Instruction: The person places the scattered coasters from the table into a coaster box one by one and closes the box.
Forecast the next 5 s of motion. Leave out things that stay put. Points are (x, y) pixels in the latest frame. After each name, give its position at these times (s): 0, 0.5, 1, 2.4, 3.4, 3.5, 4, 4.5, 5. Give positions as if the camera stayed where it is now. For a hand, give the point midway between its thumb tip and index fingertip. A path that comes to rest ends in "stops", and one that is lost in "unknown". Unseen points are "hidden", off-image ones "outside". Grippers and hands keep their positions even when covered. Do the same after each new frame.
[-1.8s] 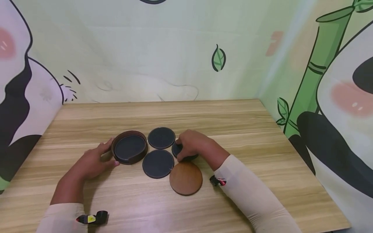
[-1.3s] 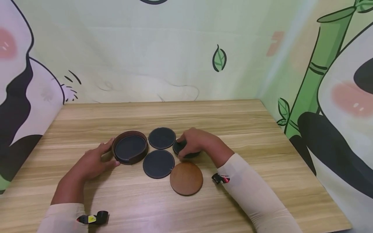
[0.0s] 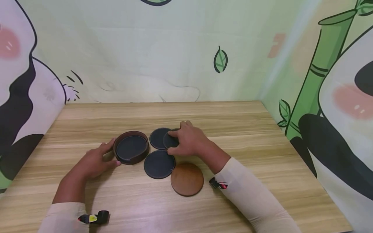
black round coaster: (176, 139) (168, 138) (157, 139) (132, 145) stops
right hand: (168, 140) (158, 139) (151, 139) (129, 141) (125, 143) (125, 142) (133, 136) (140, 130) (155, 125)

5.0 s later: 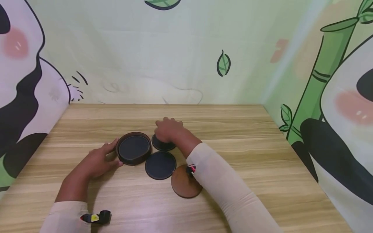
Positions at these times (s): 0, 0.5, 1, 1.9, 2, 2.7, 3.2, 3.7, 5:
black round coaster: (164, 140) (165, 140) (165, 140) (165, 140) (165, 140) (165, 138) (165, 137) (167, 135) (153, 132)
right hand: (158, 126) (158, 136) (159, 141) (160, 142) (160, 142) (161, 141) (158, 135) (160, 133) (147, 130)

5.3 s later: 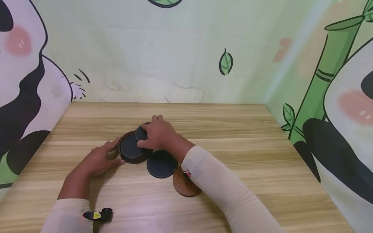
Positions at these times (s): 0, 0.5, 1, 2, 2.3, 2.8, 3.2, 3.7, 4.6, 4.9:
black round coaster: (149, 133) (140, 138) (135, 142) (134, 144) stops
right hand: (142, 133) (135, 138) (130, 141) (130, 143) (130, 143) (131, 140) (136, 136) (145, 142) (155, 164) (156, 166)

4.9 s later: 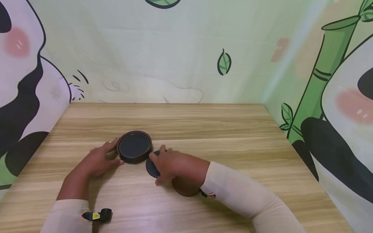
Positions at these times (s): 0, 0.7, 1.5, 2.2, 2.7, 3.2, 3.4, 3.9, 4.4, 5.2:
black round coaster: (161, 164) (161, 164) (162, 163) (164, 161) (164, 160) (161, 154) (159, 151) (159, 144) (154, 141) (141, 133)
right hand: (155, 167) (154, 165) (155, 163) (158, 161) (157, 159) (154, 153) (152, 150) (152, 143) (148, 138) (137, 131)

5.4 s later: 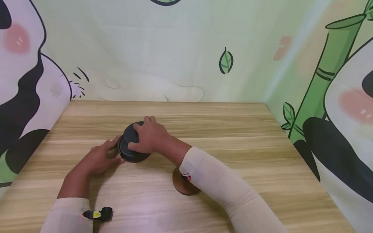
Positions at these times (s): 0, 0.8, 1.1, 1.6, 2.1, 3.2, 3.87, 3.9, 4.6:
black round coaster: (139, 134) (133, 142) stops
right hand: (135, 133) (131, 142) (131, 142) (130, 143) (130, 145) (147, 143) (173, 156) (174, 157) (186, 174)

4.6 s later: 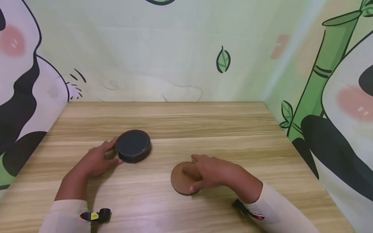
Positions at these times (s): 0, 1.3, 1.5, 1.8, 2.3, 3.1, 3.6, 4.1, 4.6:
brown round box lid: (187, 178) (188, 177) (188, 177) (188, 177) (189, 177) (188, 178) (187, 170) (186, 163) (182, 152)
right hand: (184, 174) (186, 177) (186, 177) (185, 177) (183, 178) (183, 179) (181, 168) (179, 161) (176, 151)

